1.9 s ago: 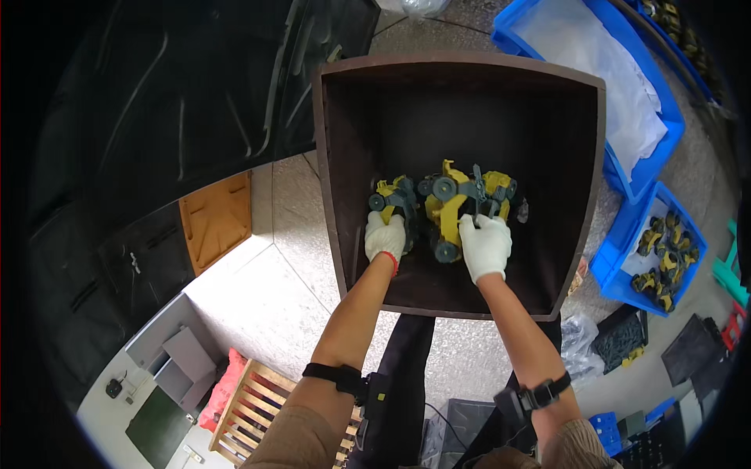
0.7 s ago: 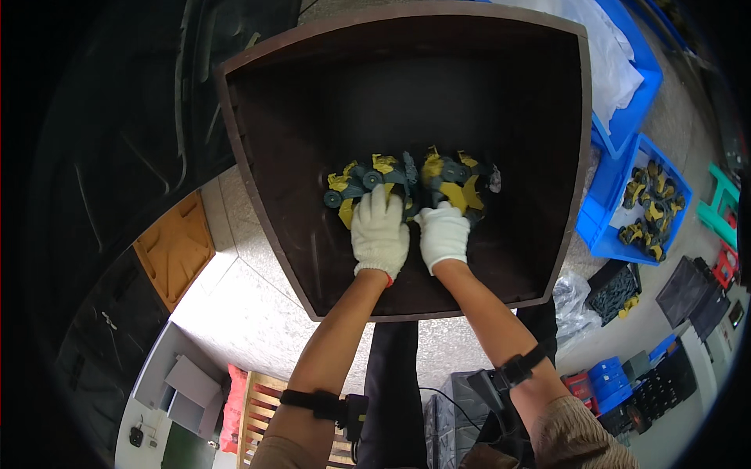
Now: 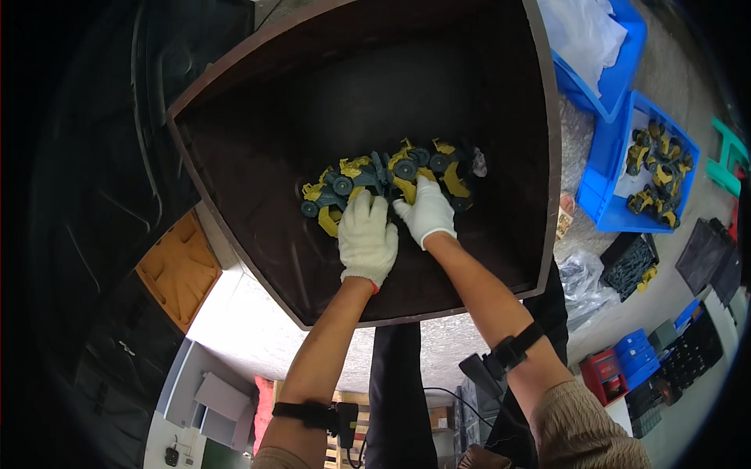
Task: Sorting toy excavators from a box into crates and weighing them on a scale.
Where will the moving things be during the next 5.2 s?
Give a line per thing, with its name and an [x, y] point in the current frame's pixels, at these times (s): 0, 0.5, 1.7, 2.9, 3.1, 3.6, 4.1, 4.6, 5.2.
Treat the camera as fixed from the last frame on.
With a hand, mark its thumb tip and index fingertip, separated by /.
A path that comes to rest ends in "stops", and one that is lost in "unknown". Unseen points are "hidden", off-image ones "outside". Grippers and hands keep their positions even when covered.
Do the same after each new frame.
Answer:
yellow and gray toy excavator: [408, 178] [405, 186] [400, 185] [408, 188] [409, 185] [403, 184] [408, 195] stops
yellow and gray toy excavator: [638, 152] [638, 152] [638, 152] [638, 152] [638, 152] [638, 152] [638, 152] [624, 149] [662, 243]
left hand: [390, 225]/[383, 198] [374, 223]/[369, 200] [412, 199]/[388, 207] [424, 208]/[408, 214] [424, 202]/[408, 209] [417, 207]/[399, 208] [412, 238]/[400, 227] [564, 322]/[568, 301] [510, 341]/[508, 329]
right hand: [403, 198]/[422, 180] [399, 203]/[412, 177] [546, 345]/[533, 331] [436, 179]/[433, 183] [441, 176]/[437, 183] [426, 194]/[424, 198] [562, 340]/[543, 332] [618, 162]/[622, 160] [625, 278]/[626, 258]

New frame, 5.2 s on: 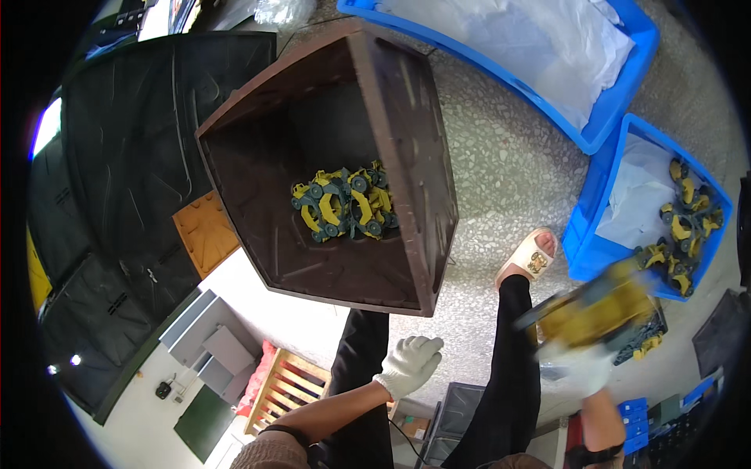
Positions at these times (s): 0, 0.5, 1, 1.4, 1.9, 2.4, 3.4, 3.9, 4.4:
blue plastic crate with white liner: [648, 211] [648, 211] [648, 211] [648, 211] [632, 214] [636, 208] [627, 184] stops
yellow and gray toy excavator: [593, 311] [395, 196] [417, 193] [403, 205] stops
yellow and gray toy excavator: [651, 254] [651, 254] [651, 254] [651, 254] [651, 254] [651, 254] [651, 254] [579, 245] [548, 268]
yellow and gray toy excavator: hidden hidden hidden [677, 227] [677, 227] [669, 227] [641, 240] [649, 280] [568, 329]
left hand: [431, 361]/[434, 349] [392, 349]/[394, 339] [378, 347]/[381, 336] [384, 341]/[386, 331] [437, 348]/[443, 336] [573, 238]/[559, 205] [600, 263]/[603, 225] [573, 249]/[565, 241] [498, 323]/[494, 320]
right hand: [542, 338]/[558, 315] [385, 222]/[404, 217] [408, 218]/[429, 206] [367, 298]/[369, 285] [656, 300]/[668, 290] [679, 251]/[689, 259] [618, 244]/[617, 246] [629, 300]/[623, 279] [563, 347]/[552, 315]

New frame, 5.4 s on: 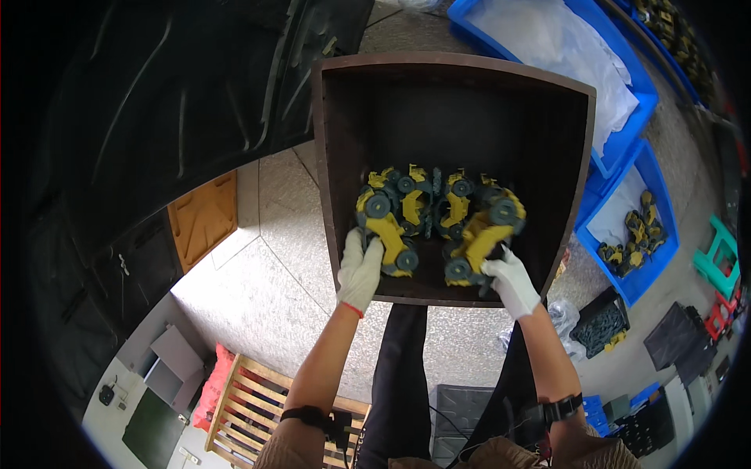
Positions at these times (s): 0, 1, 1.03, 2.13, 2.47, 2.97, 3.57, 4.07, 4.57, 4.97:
yellow and gray toy excavator: [385, 232] [382, 206] [385, 206] [374, 197] [375, 207] stops
yellow and gray toy excavator: [485, 238] [407, 213] [409, 214] [412, 212] stops
yellow and gray toy excavator: hidden hidden hidden hidden hidden [609, 253] [616, 253] [622, 258] [585, 304] [468, 320]
yellow and gray toy excavator: hidden hidden hidden hidden hidden [634, 260] [627, 257] [631, 281] [621, 331] [517, 315]
left hand: [378, 239]/[368, 230] [385, 226]/[364, 209] [389, 227]/[369, 208] [406, 244]/[400, 213] [463, 308]/[468, 280] [554, 349]/[564, 333] [613, 265]/[615, 252] [614, 263]/[614, 257] [569, 340]/[571, 294] [451, 357]/[455, 313]
right hand: [481, 266]/[477, 250] [418, 225]/[429, 213] [420, 225]/[430, 213] [431, 225]/[440, 215] [533, 354]/[519, 344] [618, 267]/[623, 268] [617, 260]/[631, 258] [623, 281]/[627, 281] [610, 363]/[614, 343] [509, 344]/[515, 332]

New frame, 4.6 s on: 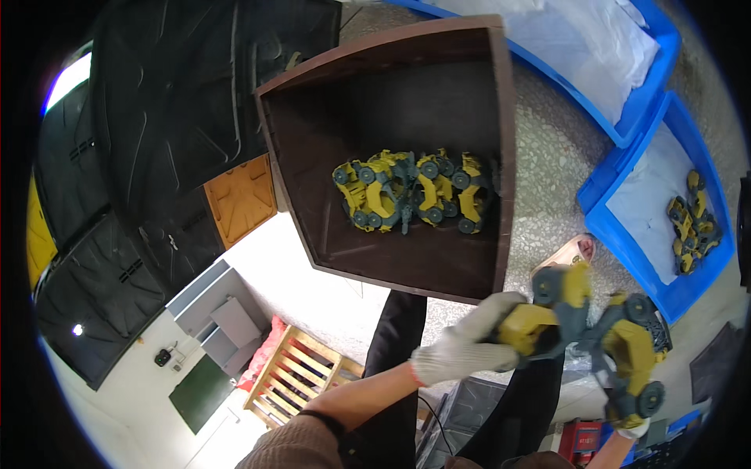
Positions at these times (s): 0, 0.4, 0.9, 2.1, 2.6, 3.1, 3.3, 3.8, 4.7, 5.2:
yellow and gray toy excavator: [546, 317] [391, 309] [338, 230] [331, 211] [330, 208] [328, 207] [325, 206] [323, 212] stops
yellow and gray toy excavator: [625, 358] [431, 313] [429, 243] [369, 210] [371, 211] [361, 209] [357, 209] stops
yellow and gray toy excavator: [682, 219] hidden hidden hidden hidden hidden hidden hidden [667, 206] [674, 274]
yellow and gray toy excavator: [697, 193] hidden hidden hidden hidden hidden hidden hidden [686, 189] [683, 238]
left hand: [508, 359]/[526, 301] [363, 340]/[382, 299] [339, 255]/[335, 235] [345, 246]/[325, 224] [351, 240]/[332, 218] [347, 244]/[329, 221] [346, 246]/[326, 222] [431, 358]/[430, 329] [496, 362]/[498, 347] [510, 365]/[513, 348]
right hand: [607, 396]/[618, 371] [434, 345]/[439, 333] [424, 266]/[462, 229] [366, 239]/[393, 200] [366, 236]/[400, 203] [366, 235]/[380, 207] [371, 236]/[379, 219] [587, 279]/[581, 268] [668, 217]/[672, 204] [668, 288]/[676, 268]

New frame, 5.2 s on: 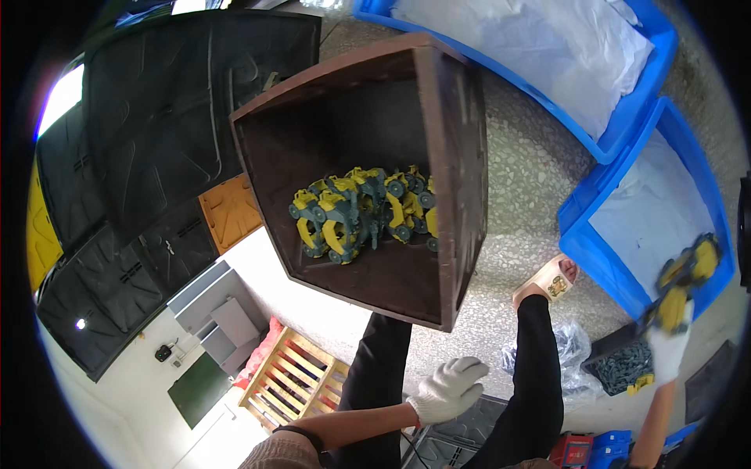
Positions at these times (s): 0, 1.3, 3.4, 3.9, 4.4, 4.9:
yellow and gray toy excavator: [669, 311] [362, 352] [299, 221] [293, 218] [286, 219] [297, 215]
yellow and gray toy excavator: [683, 272] [395, 370] [339, 234] [328, 235] [325, 232] [332, 238]
left hand: [478, 387]/[484, 371] [354, 367]/[383, 345] [306, 248]/[298, 226] [304, 248]/[299, 230] [320, 253]/[318, 230] [317, 249]/[312, 226]
right hand: [662, 323]/[674, 302] [388, 397]/[385, 363] [339, 246]/[353, 230] [326, 243]/[338, 228] [333, 247]/[340, 225] [433, 325]/[434, 311]

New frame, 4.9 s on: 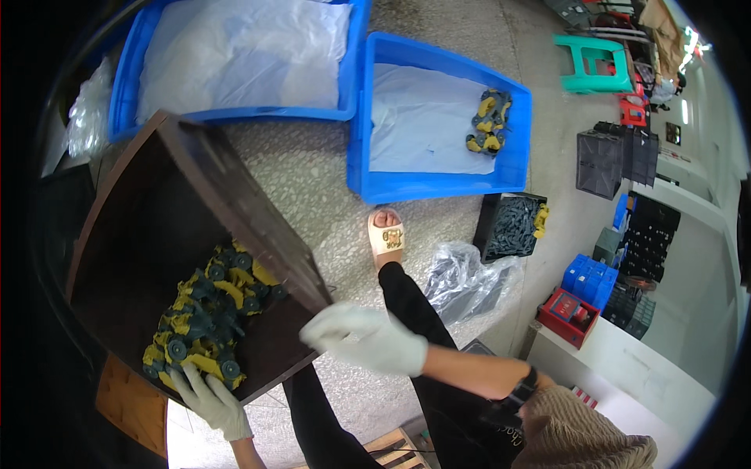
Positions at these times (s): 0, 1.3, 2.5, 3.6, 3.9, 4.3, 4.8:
yellow and gray toy excavator: [167, 366] hidden [171, 382] stops
yellow and gray toy excavator: hidden [482, 145] [235, 300] [214, 328] [222, 302] stops
yellow and gray toy excavator: hidden [490, 115] [273, 326] [272, 288] [323, 363] [350, 387] [326, 387]
left hand: [204, 381]/[183, 365] [226, 408]/[194, 398] [228, 372]/[239, 354] [238, 357]/[232, 341] [257, 301]/[248, 299] [262, 316]/[255, 303] [260, 325]/[248, 309]
right hand: [323, 341]/[312, 331] [498, 113]/[496, 110] [259, 311]/[252, 298] [265, 275]/[261, 266] [310, 340]/[303, 323] [345, 370]/[338, 354] [328, 374]/[319, 350]

